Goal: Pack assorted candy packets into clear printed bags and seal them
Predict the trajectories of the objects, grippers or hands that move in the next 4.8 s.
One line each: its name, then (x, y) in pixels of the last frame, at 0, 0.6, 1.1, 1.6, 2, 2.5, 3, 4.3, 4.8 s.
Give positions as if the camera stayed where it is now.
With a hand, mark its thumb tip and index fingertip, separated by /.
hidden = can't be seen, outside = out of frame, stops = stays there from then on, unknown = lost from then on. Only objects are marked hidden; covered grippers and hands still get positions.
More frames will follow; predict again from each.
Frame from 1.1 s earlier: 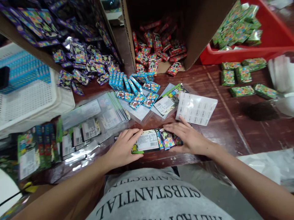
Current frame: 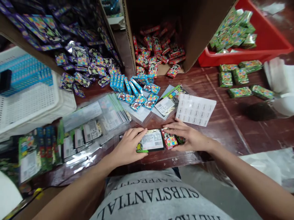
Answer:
clear bag with green and black printed card: (142, 142) (144, 141) (147, 132) (150, 140) (151, 136) (152, 139) (154, 137) (155, 131) (153, 136)
white sticker sheet: (196, 110) (196, 110) (196, 110) (196, 110) (196, 110) (196, 110) (196, 110) (190, 112) (188, 114)
green candy packet: (181, 139) (169, 135) (164, 118) hidden hidden hidden hidden hidden hidden
left hand: (144, 151)/(148, 130) (146, 150)/(149, 128) (155, 142)/(146, 117) (148, 128)/(145, 119) (143, 118)/(143, 119) (150, 118)/(149, 120) (152, 120)/(152, 122) (181, 96)/(182, 93) (152, 119)/(155, 120)
right hand: (173, 149)/(164, 131) (175, 143)/(165, 125) (168, 136)/(167, 111) (163, 124)/(163, 115) (160, 122)/(158, 119) (160, 118)/(161, 121) (175, 107)/(173, 104) (191, 87)/(192, 75) (166, 112)/(166, 95)

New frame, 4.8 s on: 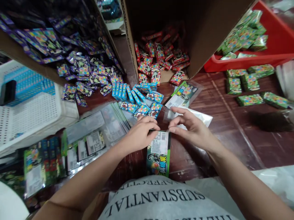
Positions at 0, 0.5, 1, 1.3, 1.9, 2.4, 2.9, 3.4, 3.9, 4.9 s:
clear bag with green and black printed card: (159, 154) (154, 158) (144, 132) (155, 140) (145, 162) (140, 162) (139, 166) (142, 167) (89, 158) (21, 171)
left hand: (156, 132)/(160, 133) (153, 137)/(157, 131) (129, 125)/(129, 112) (139, 143)/(134, 137) (141, 142)/(141, 137) (138, 139)/(140, 137) (139, 145)/(140, 142) (143, 145)/(144, 141) (117, 162)/(97, 137) (83, 133)/(80, 124)
right hand: (172, 129)/(171, 109) (159, 135)/(158, 113) (173, 136)/(189, 110) (164, 133)/(179, 112) (154, 142)/(160, 119) (151, 140)/(156, 119) (152, 138)/(154, 120) (149, 144)/(148, 141) (106, 138)/(109, 133) (103, 130)/(102, 126)

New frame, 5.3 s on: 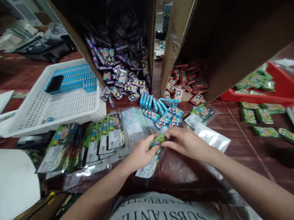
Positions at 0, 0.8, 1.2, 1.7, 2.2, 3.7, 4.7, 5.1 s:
clear bag with green and black printed card: (152, 156) (153, 141) (159, 143) (154, 147) (154, 147) (154, 147) (154, 147) (153, 144)
blue candy packet: (162, 123) (162, 123) (162, 123) (163, 119) (202, 144) (190, 155) (190, 155) (190, 158)
purple candy packet: hidden hidden hidden hidden (169, 144) (176, 149) stops
red candy packet: hidden hidden hidden hidden hidden (213, 112) (209, 162) (209, 162)
green candy packet: (266, 131) (266, 131) (266, 131) (266, 131) (266, 131) (252, 115) (221, 172) (225, 171)
left hand: (160, 147)/(164, 138) (149, 133)/(149, 137) (137, 120)/(133, 118) (111, 93)/(112, 88) (166, 141)/(173, 140) (212, 119)/(219, 106) (187, 167)/(200, 139) (150, 155)/(170, 150)
right hand: (163, 142)/(166, 141) (162, 135)/(160, 137) (159, 133)/(160, 137) (159, 128)/(165, 116) (195, 152)/(198, 139) (244, 119)/(256, 109) (242, 173)/(236, 169) (195, 180)/(197, 146)

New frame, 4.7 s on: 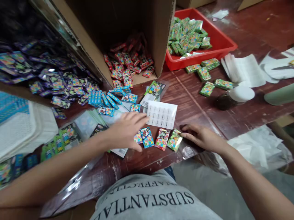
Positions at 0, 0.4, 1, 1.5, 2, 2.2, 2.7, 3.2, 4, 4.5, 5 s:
clear bag with green and black printed card: (112, 141) (111, 142) (105, 169) (109, 168) (115, 162) (116, 161) (124, 157) (128, 155) (131, 155) (132, 149) (134, 153)
blue candy packet: (147, 137) (147, 139) (129, 141) (132, 156) hidden hidden hidden hidden hidden hidden hidden
purple candy packet: (138, 138) (138, 138) (138, 142) (140, 154) (138, 151) (142, 147) (141, 152) hidden hidden hidden hidden
red candy packet: (162, 139) (162, 139) (162, 139) (162, 139) (162, 139) (162, 139) (162, 139) (155, 152) hidden hidden hidden
green candy packet: (175, 140) (177, 138) (177, 138) (177, 138) (177, 138) (177, 138) (177, 138) (167, 152) (152, 149) (149, 139) hidden
left hand: (141, 150)/(148, 120) (108, 154)/(126, 141) (109, 178)/(112, 154) (113, 178)/(113, 153) (120, 172)/(120, 149) (121, 170)/(120, 147) (128, 166)/(130, 145) (129, 166)/(133, 144) (133, 165)/(137, 143) (136, 158)/(132, 135) (134, 137)/(133, 125)
right hand: (185, 135)/(184, 133) (150, 157)/(144, 128) (127, 150)/(121, 136) (131, 166)/(121, 154) (141, 157)/(127, 143) (142, 155)/(133, 140) (143, 172)/(135, 139) (158, 163)/(151, 142) (157, 160)/(147, 142) (153, 151)/(144, 131) (146, 132)/(141, 128)

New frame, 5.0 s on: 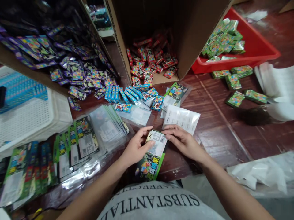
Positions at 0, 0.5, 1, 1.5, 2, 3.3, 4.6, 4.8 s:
clear bag with green and black printed card: (151, 157) (154, 152) (153, 153) (155, 152) (155, 150) (155, 150) (153, 157) (152, 158)
white sticker sheet: (181, 120) (181, 120) (181, 120) (180, 121) (183, 120) (179, 120) (188, 125) (188, 125)
left hand: (153, 141)/(152, 128) (146, 129)/(147, 129) (149, 129)/(148, 130) (153, 130)/(152, 131) (179, 113)/(179, 108) (175, 103)/(172, 109) (148, 135)/(151, 136) (146, 136)/(149, 137)
right hand: (167, 138)/(162, 132) (163, 135)/(162, 128) (158, 127)/(160, 130) (179, 124)/(181, 114) (193, 118)/(194, 119) (208, 112)/(206, 109) (152, 132)/(145, 122) (151, 134)/(143, 119)

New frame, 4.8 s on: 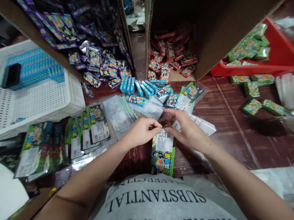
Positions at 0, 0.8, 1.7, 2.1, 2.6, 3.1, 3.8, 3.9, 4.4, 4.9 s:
clear bag with green and black printed card: (163, 152) (155, 134) (146, 152) (143, 155) (140, 156) (139, 156) (127, 164) (118, 167) outside outside
clear bag with green and black printed card: (97, 123) (97, 123) (97, 123) (97, 123) (97, 123) (97, 123) (97, 123) (97, 123) (98, 127) (89, 135)
left hand: (161, 129)/(164, 131) (135, 137)/(132, 122) (137, 131)/(137, 131) (136, 132)/(136, 127) (137, 131)/(137, 133) (138, 137)/(138, 136) (123, 144)/(123, 141) (113, 147)/(114, 141) (34, 151)/outside (72, 136)/(83, 138)
right hand: (167, 128)/(162, 113) (179, 127)/(194, 113) (156, 139)/(161, 120) (153, 135)/(159, 113) (145, 130)/(154, 109) (148, 139)/(146, 134) (133, 145)/(130, 137) (125, 144)/(121, 138) (90, 154)/(82, 132) (94, 166)/(84, 167)

